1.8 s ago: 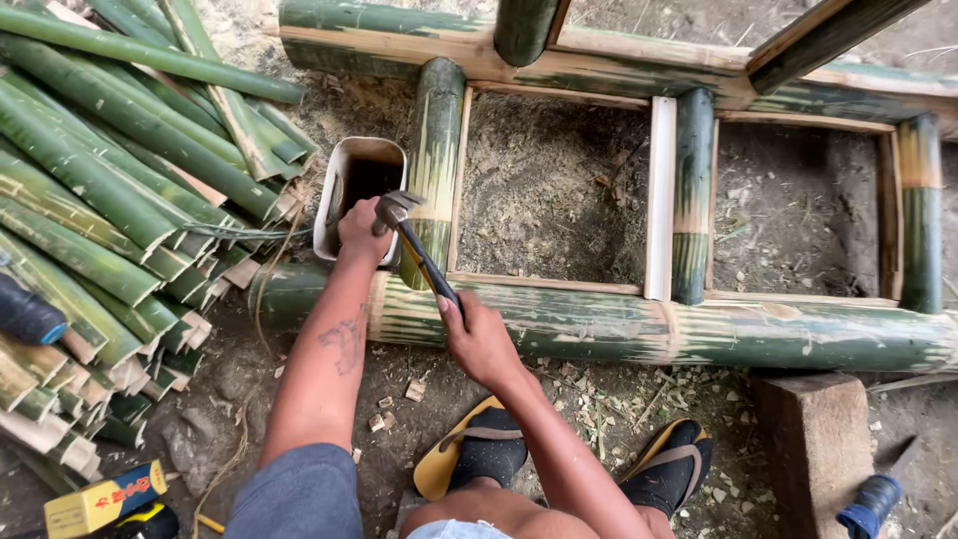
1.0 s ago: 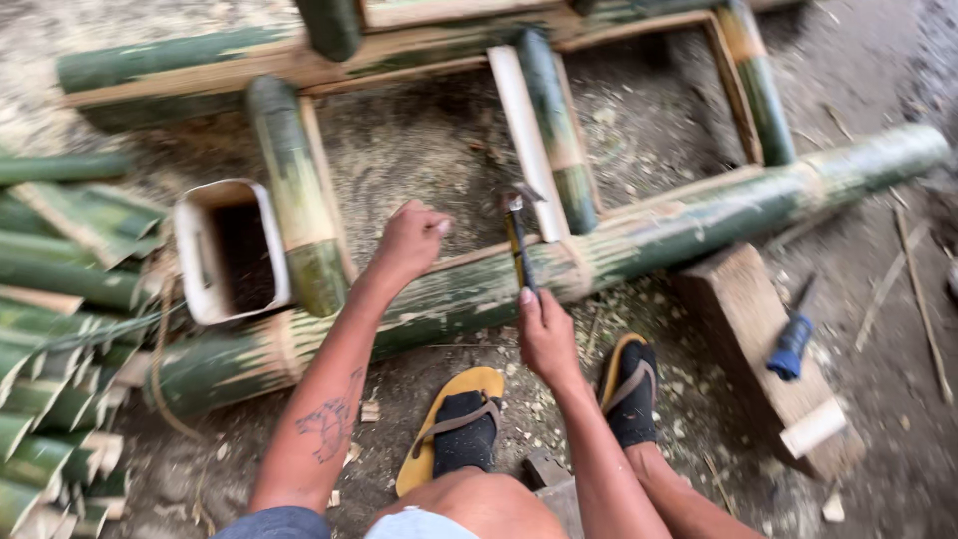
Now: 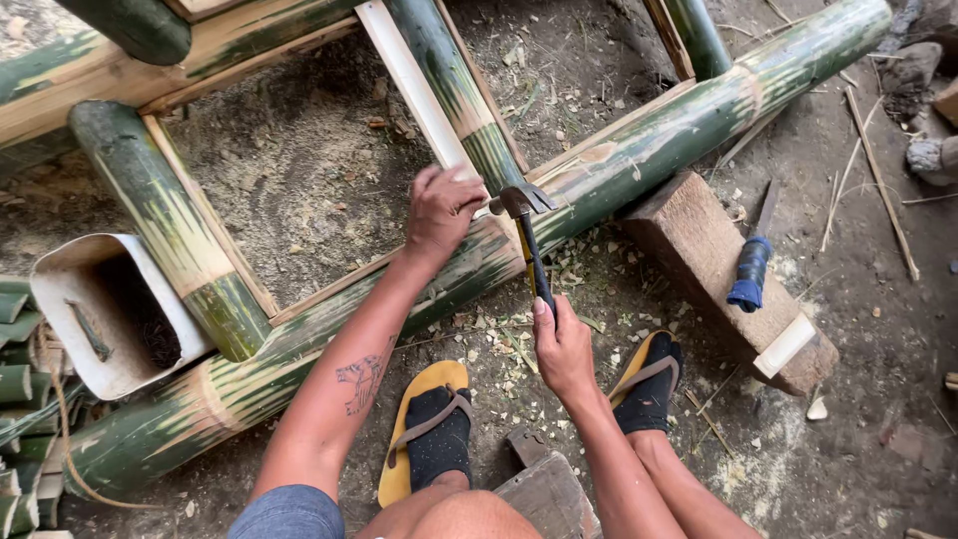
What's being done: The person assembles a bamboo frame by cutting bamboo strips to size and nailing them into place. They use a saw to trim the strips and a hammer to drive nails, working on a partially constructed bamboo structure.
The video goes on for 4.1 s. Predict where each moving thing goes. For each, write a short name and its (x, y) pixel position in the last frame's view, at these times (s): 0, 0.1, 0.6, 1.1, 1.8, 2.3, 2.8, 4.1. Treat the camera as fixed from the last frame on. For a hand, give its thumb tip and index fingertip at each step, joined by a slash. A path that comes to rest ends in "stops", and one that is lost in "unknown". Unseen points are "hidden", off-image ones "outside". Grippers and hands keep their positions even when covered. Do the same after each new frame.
claw hammer with yellow and black handle: (531, 252) (540, 253) (535, 246) (557, 251) (542, 249) (518, 243) (471, 244) (191, 312)
left hand: (483, 201)/(483, 206) (489, 208)/(487, 209) (491, 209)/(489, 208) (463, 184)/(477, 149) (451, 190)/(477, 149) (449, 190)/(478, 147) (412, 191)/(428, 157) (130, 307)/(137, 314)
right hand: (540, 300)/(538, 318) (543, 302)/(540, 322) (540, 301)/(535, 316) (551, 311)/(542, 315) (537, 295)/(529, 304) (527, 292)/(525, 306) (484, 296)/(485, 316) (232, 361)/(270, 368)

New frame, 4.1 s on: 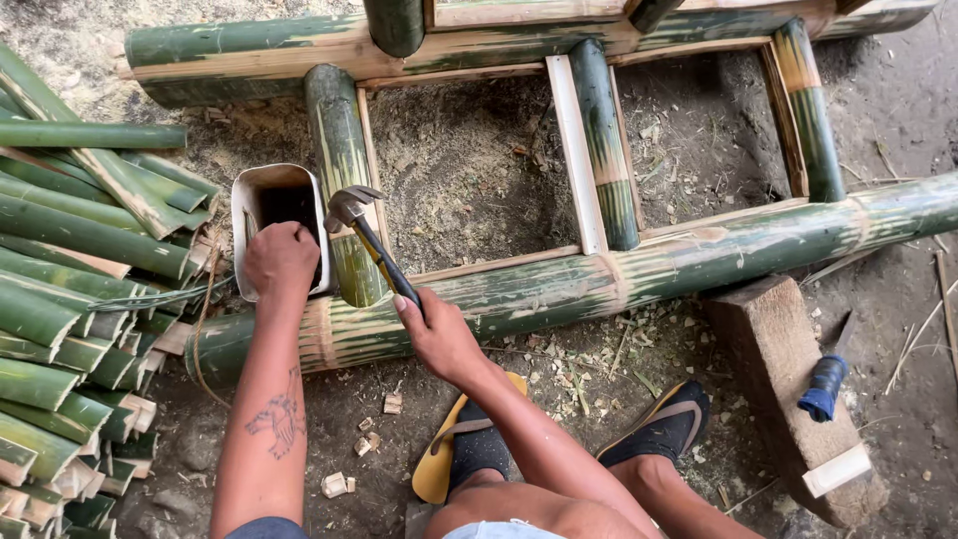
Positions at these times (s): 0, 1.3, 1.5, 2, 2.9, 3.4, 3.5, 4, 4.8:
claw hammer with yellow and black handle: (379, 252) (359, 263) (365, 273) (462, 245) (614, 200) (634, 186) (630, 196) (606, 190) (620, 179)
left hand: (300, 236)/(298, 244) (311, 223)/(312, 218) (284, 239)/(292, 247) (361, 202)/(351, 202) (581, 154)/(579, 154) (581, 153)/(579, 153) (581, 154)/(579, 155) (595, 190)/(576, 115) (597, 192)/(574, 118)
right hand: (398, 299)/(412, 317) (377, 313)/(396, 324) (377, 321)/(399, 331) (468, 291)/(468, 307) (618, 233)/(610, 253) (630, 222)/(625, 237) (624, 224)/(620, 236) (612, 217)/(604, 233) (614, 215)/(612, 227)

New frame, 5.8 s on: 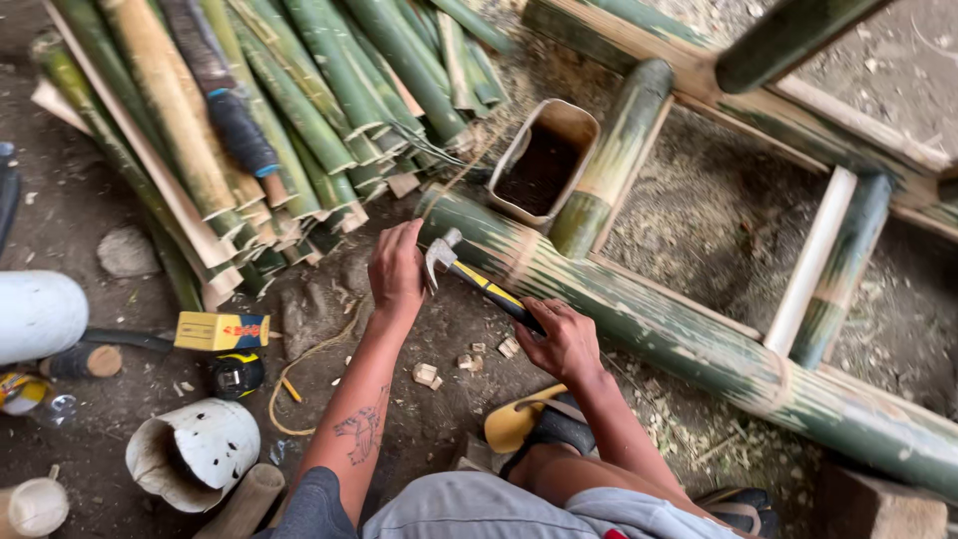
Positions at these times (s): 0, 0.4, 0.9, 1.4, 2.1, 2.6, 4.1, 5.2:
claw hammer with yellow and black handle: (482, 284) (479, 322) stops
pale split bamboo strip: hidden hidden hidden hidden (653, 209) (809, 269) (791, 281) (907, 404)
left hand: (409, 241)/(415, 220) (290, 189)/(264, 174) (308, 159)/(264, 134) (359, 147)/(330, 139) (505, 235)/(525, 210) (810, 268)/(778, 255) (755, 343)/(791, 331) outside/(892, 472)
right hand: (519, 327)/(523, 301) (462, 287)/(462, 280) (386, 249)/(380, 242) (407, 254)/(407, 243) (677, 242)/(663, 169) (764, 352)/(808, 343) (763, 392)/(771, 383) outside

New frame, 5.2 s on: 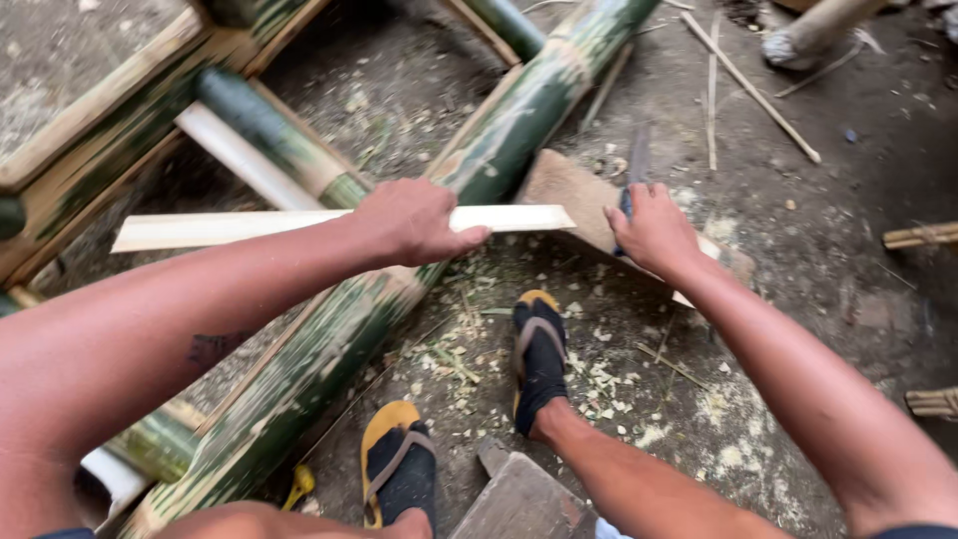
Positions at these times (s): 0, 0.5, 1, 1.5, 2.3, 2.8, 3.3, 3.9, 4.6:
blue-handled saw blade: (635, 187) (650, 196) (602, 208) (599, 222) (606, 208) (608, 207) (614, 212) (598, 218) (604, 227)
pale split bamboo strip: (344, 226) (593, 188) (609, 204) (613, 199) (602, 204) (606, 192) (613, 201) (597, 216) (606, 225)
left hand: (483, 233)/(431, 230) (573, 208)/(550, 246) (587, 221)/(561, 259) (591, 228)/(567, 260) (549, 279)/(543, 280) (544, 273)/(541, 272) (544, 276)/(546, 268) (536, 283)/(532, 287) (545, 279)/(539, 279)
right hand: (607, 209)/(635, 194) (629, 242)/(639, 236) (598, 269)/(615, 252) (599, 282)/(612, 271) (605, 272)/(619, 265) (603, 266)/(614, 261) (606, 267)/(621, 259) (591, 287)/(605, 277) (596, 278)/(609, 269)

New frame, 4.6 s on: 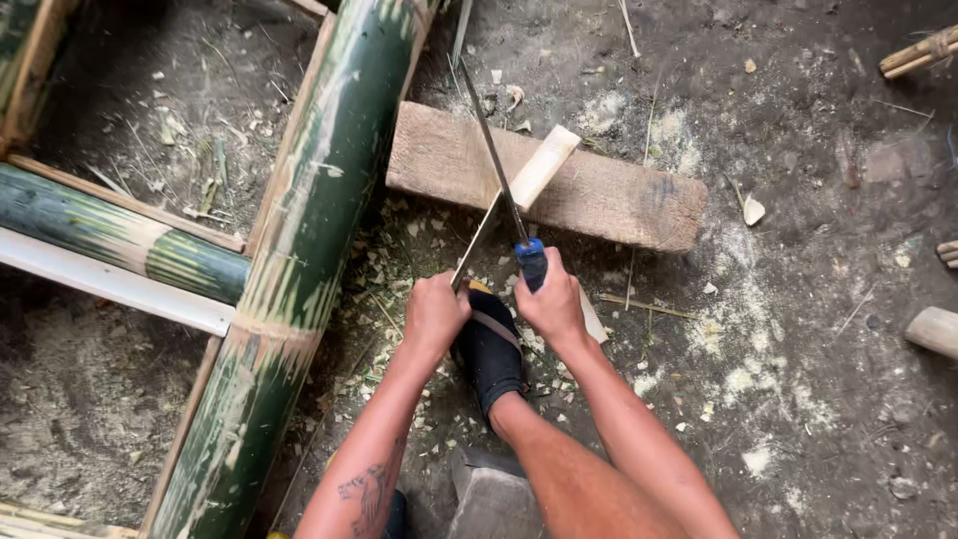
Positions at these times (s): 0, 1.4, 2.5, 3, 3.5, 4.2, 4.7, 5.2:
blue-handled saw blade: (512, 202) (441, 176) stops
pale split bamboo strip: (509, 202) (80, 405) (95, 316) (91, 364) stops
left hand: (465, 280)/(460, 279) (80, 347)/(79, 357) (133, 281)/(152, 276) outside outside outside outside outside
right hand: (518, 265)/(533, 249) (251, 402)/(217, 368) (202, 353)/(165, 322) outside outside outside outside outside

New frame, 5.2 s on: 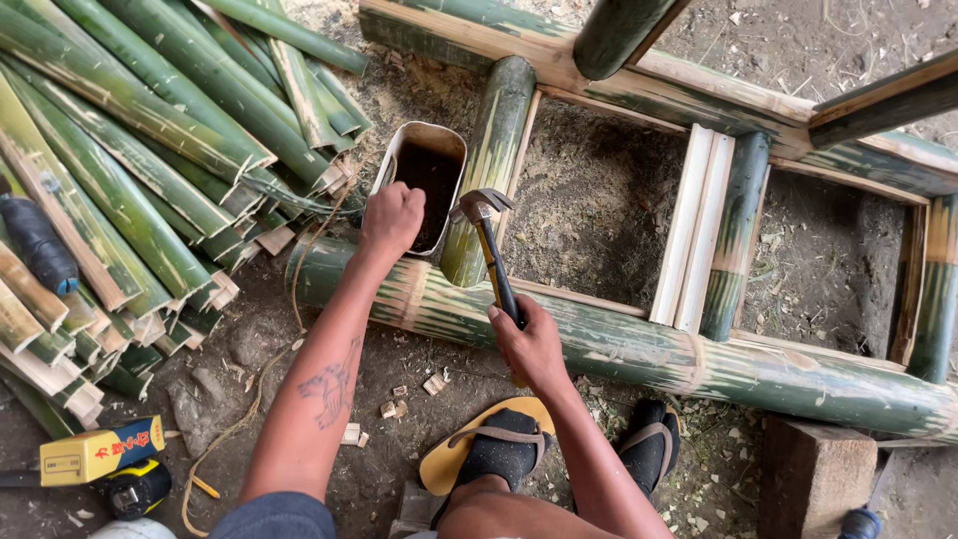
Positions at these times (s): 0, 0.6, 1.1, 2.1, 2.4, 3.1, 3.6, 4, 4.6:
claw hammer with yellow and black handle: (494, 262) (708, 294) (708, 353) (763, 227) (760, 196) (739, 196) (748, 218) (760, 197) (786, 197)
pale split bamboo strip: (681, 225) (681, 225) (681, 225) (681, 225) (681, 225) (681, 225) (683, 248) stops
left hand: (418, 193)/(414, 213) (637, 253)/(621, 267) (672, 306)/(667, 305) (702, 152)/(699, 148) (697, 152)/(695, 149) (697, 159)/(694, 158) (704, 189)/(669, 195) (701, 185)/(672, 203) (700, 187)/(679, 196)
right hand: (491, 310)/(496, 311) (689, 333)/(683, 349) (695, 399)/(689, 410) (741, 275)/(718, 287) (740, 235)/(723, 254) (726, 236)/(717, 251) (726, 255)/(709, 274) (728, 235)/(716, 246) (742, 229)/(719, 238)

